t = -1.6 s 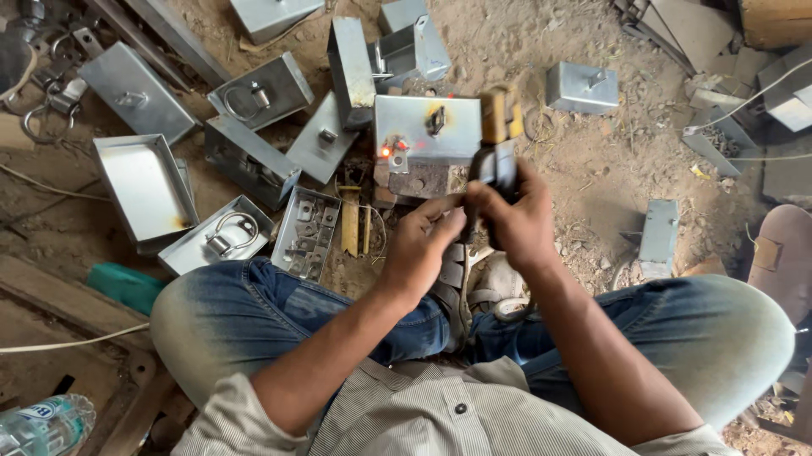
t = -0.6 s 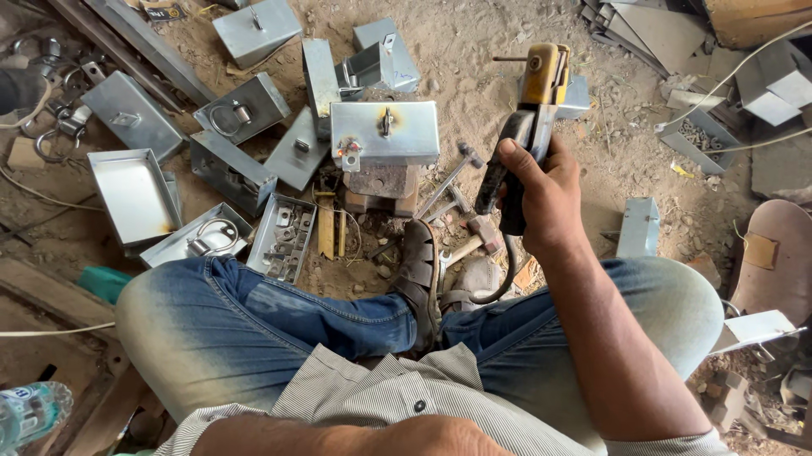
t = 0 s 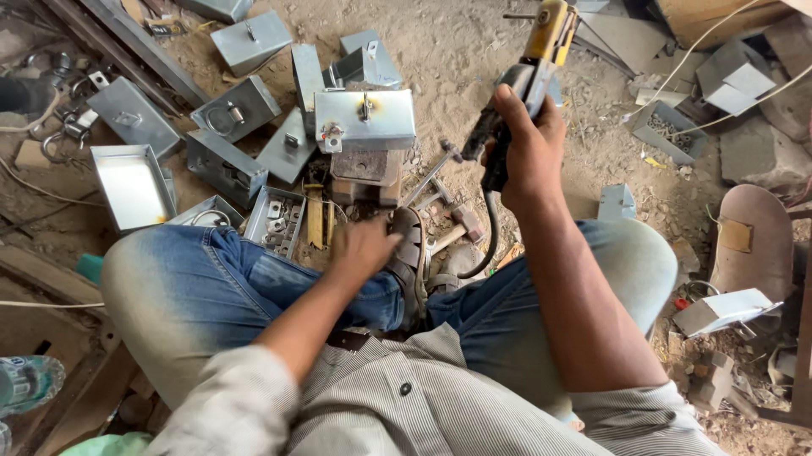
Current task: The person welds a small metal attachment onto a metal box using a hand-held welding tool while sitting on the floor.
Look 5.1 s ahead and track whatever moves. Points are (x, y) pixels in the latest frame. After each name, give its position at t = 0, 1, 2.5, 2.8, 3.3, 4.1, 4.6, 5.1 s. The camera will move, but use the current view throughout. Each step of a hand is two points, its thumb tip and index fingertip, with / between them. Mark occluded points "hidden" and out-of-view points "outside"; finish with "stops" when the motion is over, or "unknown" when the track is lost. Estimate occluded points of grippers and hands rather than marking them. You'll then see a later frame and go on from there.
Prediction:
yellow and black welding electrode holder: (529, 89) (527, 88) (476, 96) (457, 98) (444, 112) (430, 118) stops
left hand: (407, 232)/(380, 231) (399, 108)/(415, 96) (385, 67)/(390, 70) (388, 84)/(394, 73) (389, 85)/(393, 76) (385, 81)/(393, 73) stops
right hand: (502, 92)/(508, 94) (501, 86)/(506, 99) (451, 110)/(467, 115) (432, 108)/(450, 112) (419, 122)/(438, 125) (405, 128)/(426, 136) stops

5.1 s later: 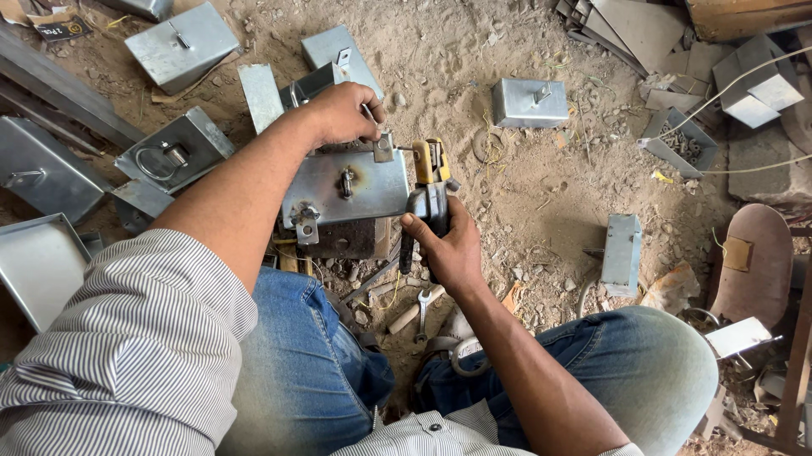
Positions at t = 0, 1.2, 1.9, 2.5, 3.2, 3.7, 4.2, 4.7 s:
left hand: (377, 138)/(379, 124) (376, 139)/(374, 114) (376, 140)/(374, 115) (377, 138)/(373, 114) (376, 138)/(365, 114) stops

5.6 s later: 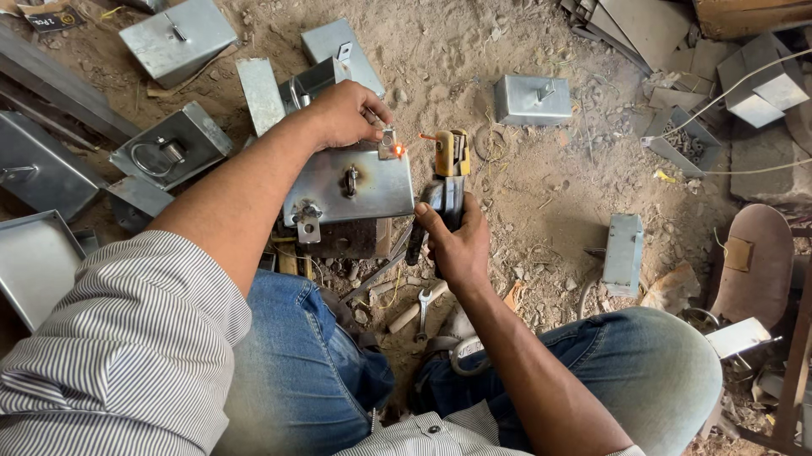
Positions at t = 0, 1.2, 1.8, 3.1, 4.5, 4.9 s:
yellow and black welding electrode holder: (447, 190) (435, 178) (437, 179) (430, 183) (423, 193) (441, 177)
left hand: (379, 139)/(388, 124) (399, 103)/(398, 94) (447, 256)/(431, 237) (439, 255)/(430, 242) (444, 270)/(428, 260) (450, 264)/(441, 242)
right hand: (419, 210)/(438, 206) (416, 205)/(437, 193) (423, 212)/(452, 173) (420, 215)/(444, 174) (417, 227)/(440, 185) (431, 212)/(458, 168)

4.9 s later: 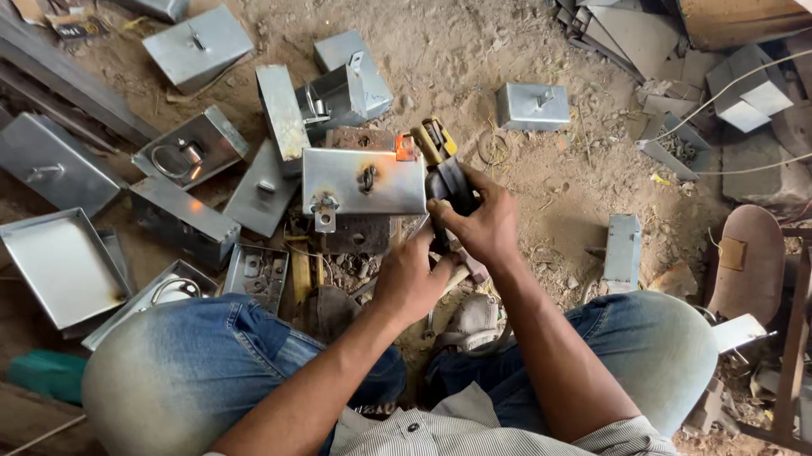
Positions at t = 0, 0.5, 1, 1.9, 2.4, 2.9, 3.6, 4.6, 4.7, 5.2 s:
yellow and black welding electrode holder: (445, 174) (439, 180) (439, 179) (459, 164) (444, 176) (442, 178) (447, 181) (449, 192) stops
left hand: (454, 258)/(445, 237) (451, 261)/(441, 249) (447, 262)/(438, 252) (449, 249)/(450, 219) (455, 255)/(444, 244) (450, 256)/(444, 246) (452, 246)/(443, 230) (457, 268)/(442, 267) stops
right hand: (435, 208)/(461, 166) (430, 212)/(460, 173) (427, 213)/(458, 174) (441, 194)/(472, 161) (434, 208)/(462, 171) (430, 210)/(458, 173) (433, 200)/(458, 164) (437, 224)/(467, 189) stops

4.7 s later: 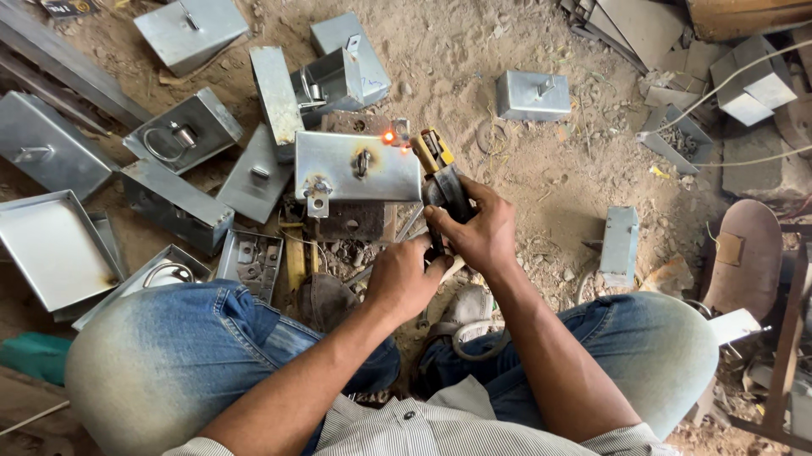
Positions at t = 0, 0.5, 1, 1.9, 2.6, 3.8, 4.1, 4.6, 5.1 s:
left hand: (448, 261)/(431, 263) (441, 262)/(431, 262) (445, 260)/(435, 256) (447, 256)/(442, 238) (443, 261)/(434, 256) (446, 252)/(442, 233) (444, 256)/(440, 240) (444, 262)/(433, 257) (447, 254)/(440, 237)

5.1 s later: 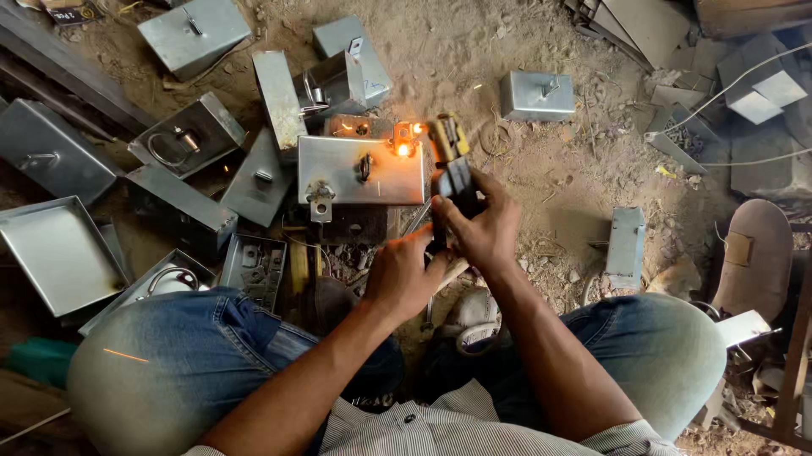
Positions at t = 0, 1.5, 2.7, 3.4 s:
yellow and black welding electrode holder: (453, 171) (450, 174) (458, 169) (470, 168)
left hand: (449, 252)/(442, 235) (446, 260)/(430, 249) (445, 256)/(437, 233) (448, 291)/(437, 249)
right hand: (439, 202)/(465, 173) (436, 200)/(459, 177) (447, 192)/(458, 177) (456, 184)/(474, 171)

